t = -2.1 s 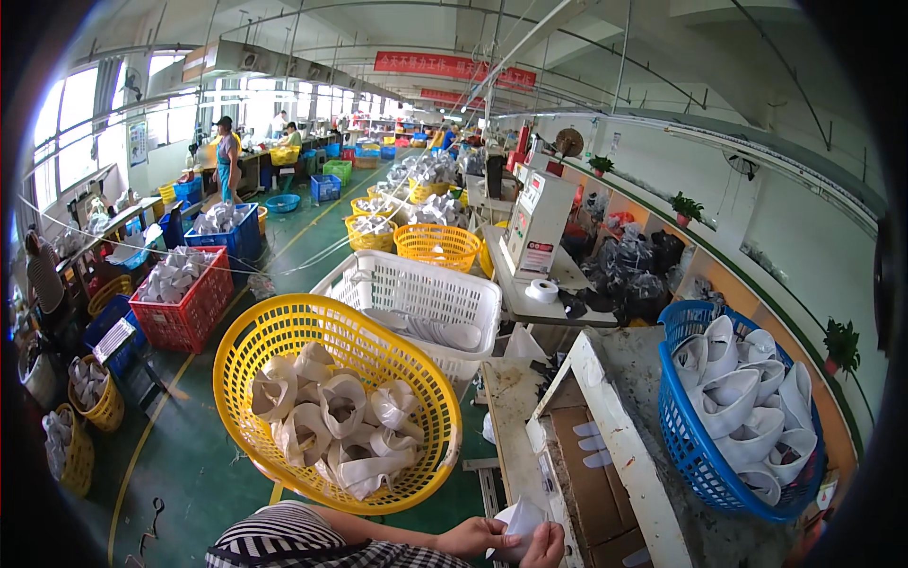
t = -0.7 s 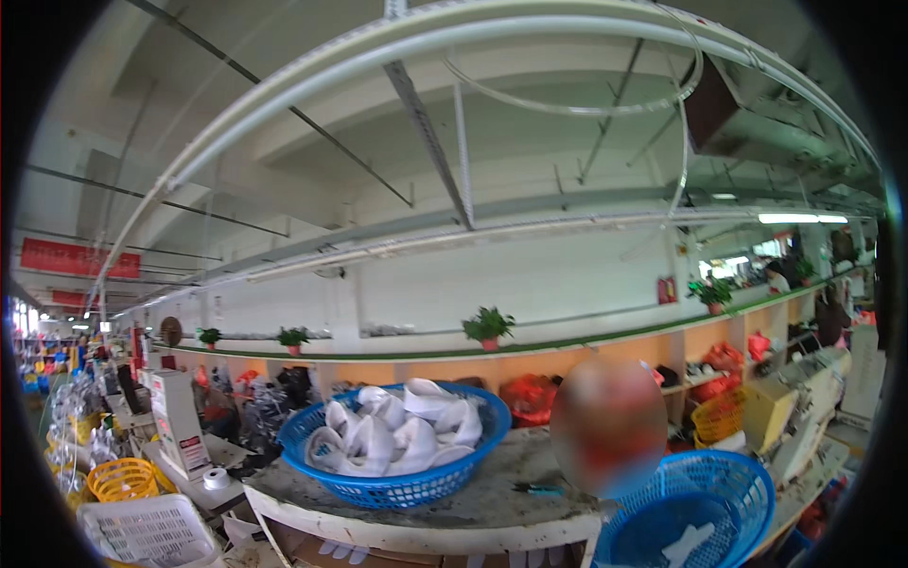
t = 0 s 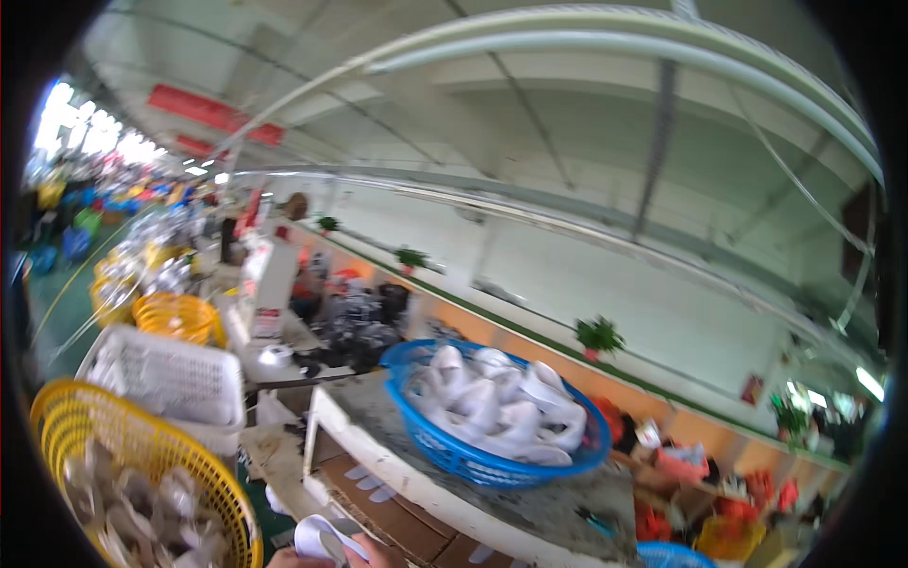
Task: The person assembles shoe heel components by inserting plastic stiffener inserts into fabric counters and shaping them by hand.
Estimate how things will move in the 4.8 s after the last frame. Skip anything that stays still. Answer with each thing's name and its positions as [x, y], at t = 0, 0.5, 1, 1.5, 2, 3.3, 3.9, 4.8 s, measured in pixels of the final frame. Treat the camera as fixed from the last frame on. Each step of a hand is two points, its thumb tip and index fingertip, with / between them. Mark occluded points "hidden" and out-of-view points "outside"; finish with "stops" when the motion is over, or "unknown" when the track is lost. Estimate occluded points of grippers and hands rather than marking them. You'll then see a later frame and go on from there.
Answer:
white fabric shoe upper: [326, 541] [311, 567] [316, 554] outside outside outside [311, 565] [196, 529]
left hand: [326, 562]/[334, 561] [286, 564]/[282, 562] outside outside [275, 554]/[284, 555] outside [250, 523]/[281, 541] [222, 553]/[210, 548]
right hand: [354, 554]/[352, 529] outside/[322, 561] outside outside outside outside [335, 563]/[322, 561] outside

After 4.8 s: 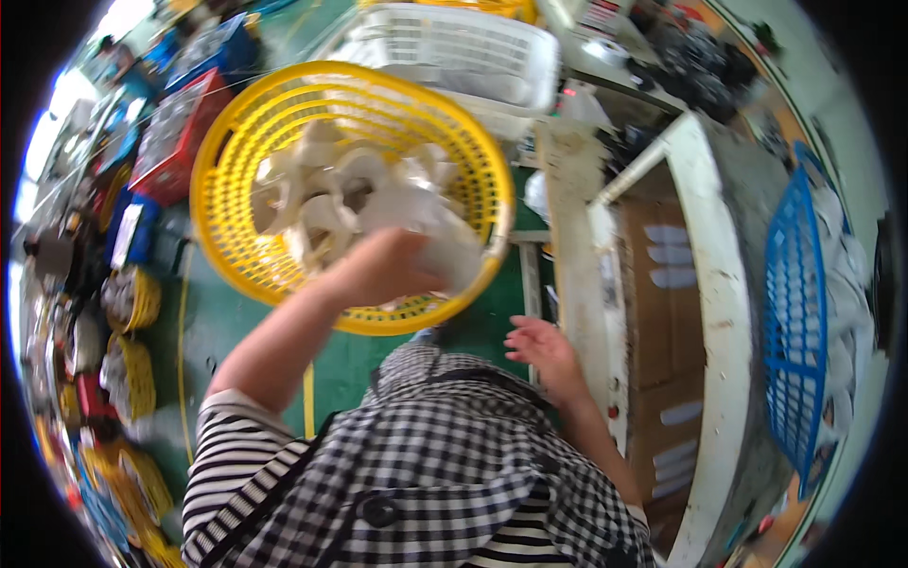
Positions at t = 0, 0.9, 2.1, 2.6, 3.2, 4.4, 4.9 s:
white fabric shoe upper: [423, 236] [391, 254] stops
white fabric shoe upper: hidden hidden [621, 322] [575, 303] [552, 303] [563, 315] [550, 334]
translucent plastic heel stiffener: [665, 234] [665, 234] [665, 234] [665, 234] [658, 234] [617, 265] [625, 322]
left hand: [440, 283]/[426, 268] [725, 360]/[747, 352] [596, 269]/[593, 244] [573, 352]/[567, 327] [560, 301]/[545, 289] [583, 303]/[581, 309] [549, 343]/[552, 345]
right hand: [521, 339]/[516, 321] [854, 349]/[860, 331] [691, 350]/[668, 341] [610, 326]/[593, 321] [646, 242]/[650, 239] [613, 269]/[606, 271] [610, 335]/[616, 314]

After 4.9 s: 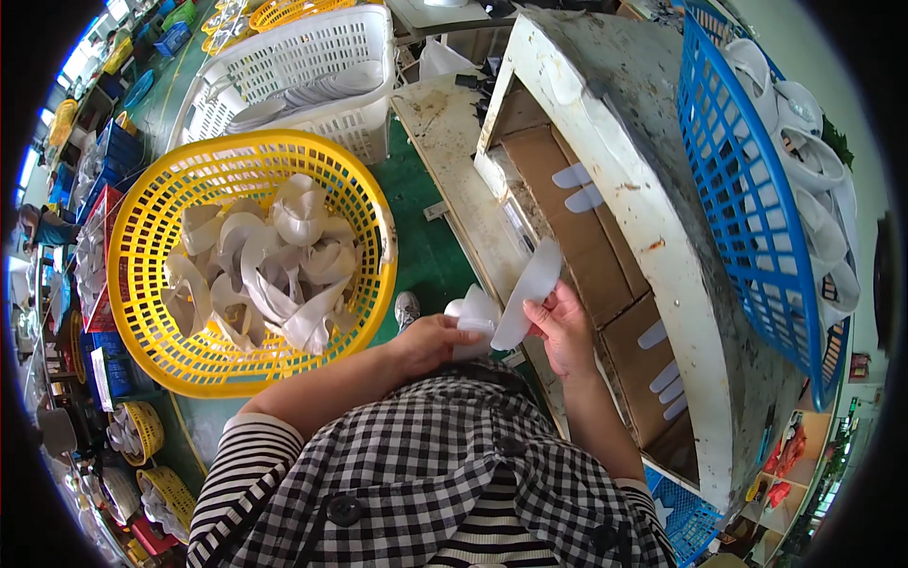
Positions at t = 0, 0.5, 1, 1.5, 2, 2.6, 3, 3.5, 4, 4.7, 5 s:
white fabric shoe upper: [474, 317] [488, 309] [491, 326] [482, 323] [515, 329] [501, 349] [502, 350] [486, 358] [481, 324] [514, 328] [510, 333]
translucent plastic heel stiffener: [526, 294] [553, 351] [555, 362] [539, 357] [542, 366] [542, 401] [536, 400] [491, 390] hidden hidden hidden
left hand: [474, 329]/[482, 326] [518, 338]/[525, 329] [508, 335]/[518, 346] [524, 339]/[524, 344] [527, 388]/[532, 350] [513, 406]/[494, 388] [516, 411]/[500, 403] [473, 358]/[479, 361] [470, 317]/[470, 321] [491, 372]/[493, 362] [493, 374]/[490, 372]
right hand: [530, 301]/[532, 273] [540, 342]/[551, 313] [542, 345]/[560, 310] [529, 346]/[549, 310] [545, 344]/[552, 305] [532, 388]/[549, 355] [535, 367]/[536, 361] [513, 352]/[507, 335] [474, 390]/[483, 367] [520, 349]/[527, 334] [521, 373]/[526, 365]

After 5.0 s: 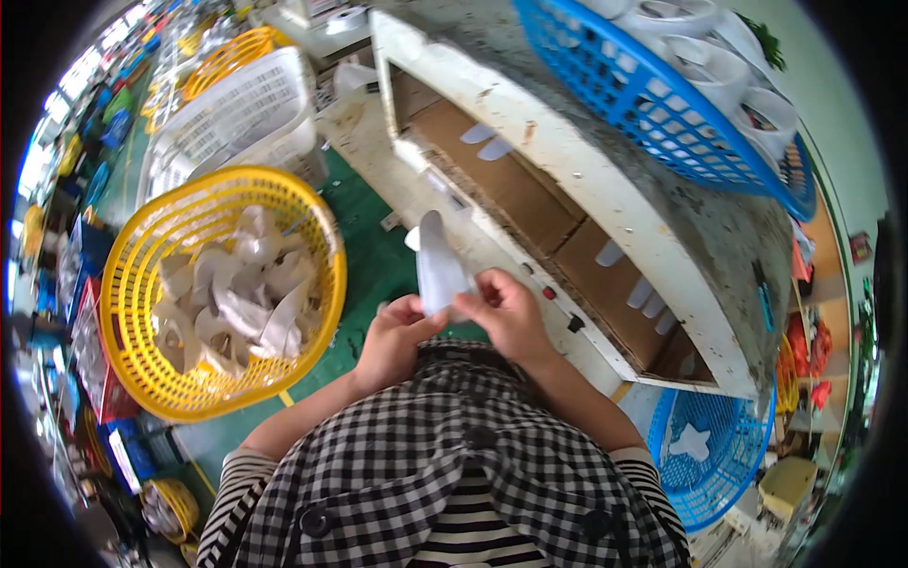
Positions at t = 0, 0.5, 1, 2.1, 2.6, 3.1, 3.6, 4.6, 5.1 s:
white fabric shoe upper: [440, 267] [406, 307] [456, 313] [471, 263] [441, 295] [407, 285] [190, 263] hidden hidden
white fabric shoe upper: hidden hidden hidden hidden hidden hidden hidden [557, 18] outside
white fabric shoe upper: hidden hidden hidden hidden hidden hidden hidden [646, 75] outside
blue plastic basket of shoe uppers: [670, 92] [670, 92] [670, 92] [670, 92] [670, 92] [670, 92] [670, 92] [648, 77] [646, 68]
left hand: [437, 311]/[435, 311] [457, 313]/[461, 312] [424, 312]/[453, 281] [417, 286]/[430, 291] [411, 280]/[412, 258] [397, 317]/[408, 299] [217, 287]/[210, 288] outside unknown
right hand: [458, 298]/[466, 294] [472, 290]/[440, 267] [494, 286]/[459, 290] [459, 306]/[448, 296] [490, 286]/[476, 292] [452, 275]/[438, 277] [406, 282]/[395, 274] [664, 71]/[663, 26] outside

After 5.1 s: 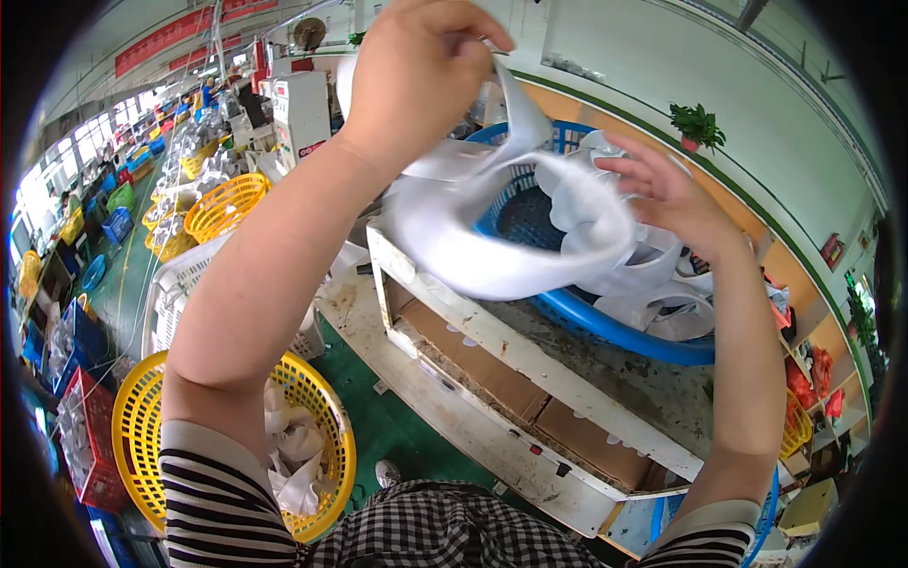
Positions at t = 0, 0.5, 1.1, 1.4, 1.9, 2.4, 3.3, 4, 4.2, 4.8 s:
white fabric shoe upper: [490, 114] [356, 116] [437, 387] [478, 418] [464, 449] [446, 451] [389, 429] [403, 433] [412, 423] [413, 432]
white fabric shoe upper: [504, 227] [513, 191] [561, 279] hidden hidden hidden hidden hidden hidden hidden
translucent plastic heel stiffener: [462, 316] [462, 316] [462, 316] [462, 316] [462, 316] [462, 316] [462, 316] [465, 313] [418, 334] [430, 376]
left hand: [479, 48]/[494, 35] outside [418, 327]/[431, 324] [432, 414]/[410, 395] [431, 466]/[429, 453] [424, 449]/[414, 443] [399, 452]/[387, 442] [403, 427]/[400, 407] [415, 382]/[428, 393] [413, 411]/[422, 414]
right hand: [620, 206]/[610, 144] [628, 181]/[608, 121] [470, 405]/[466, 378] [537, 418]/[514, 392] [521, 430]/[495, 415] [493, 426]/[467, 417] [410, 433]/[400, 423] [463, 312]/[463, 308] [426, 355]/[426, 349] [436, 372]/[435, 375]

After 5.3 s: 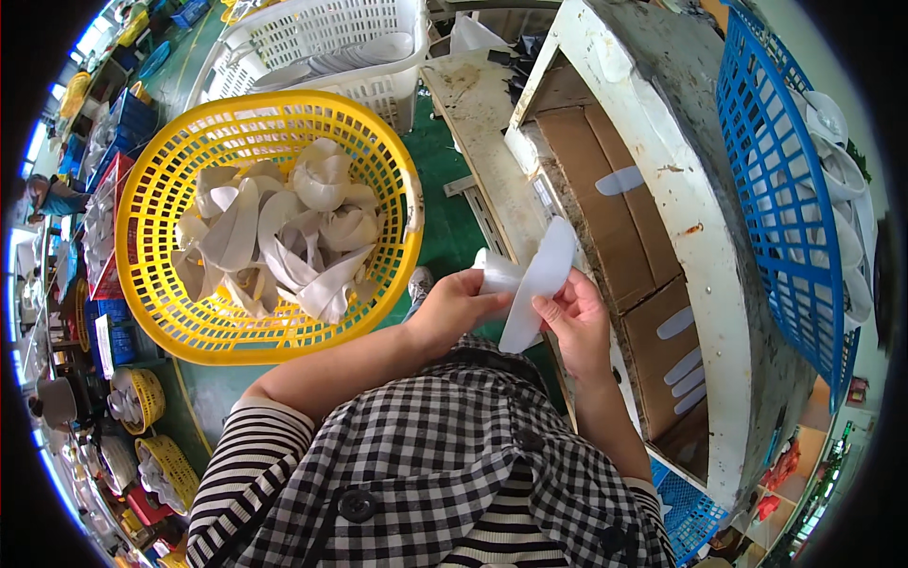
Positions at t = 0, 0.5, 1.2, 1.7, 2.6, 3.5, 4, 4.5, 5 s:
white fabric shoe upper: [497, 274] [510, 305] [546, 308] [524, 309] [500, 333] [528, 332] [518, 321] [517, 291] [528, 322]
translucent plastic heel stiffener: [539, 285] [565, 321] [569, 325] [558, 330] [538, 354] [540, 352] [530, 337] hidden hidden
left hand: [508, 296]/[513, 289] [520, 324]/[538, 316] [556, 353]/[559, 328] [522, 357]/[526, 333] [539, 384]/[542, 361] [531, 362]/[531, 358] [508, 321]/[517, 324] [508, 274]/[532, 288] [519, 294]/[552, 307]
right hand: [537, 297]/[547, 265] [560, 321]/[579, 285] [573, 316]/[578, 280] [521, 363]/[543, 322] [544, 350]/[540, 330] [550, 349]/[549, 334] [541, 333]/[555, 279] [522, 337]/[550, 316] [569, 314]/[565, 308]

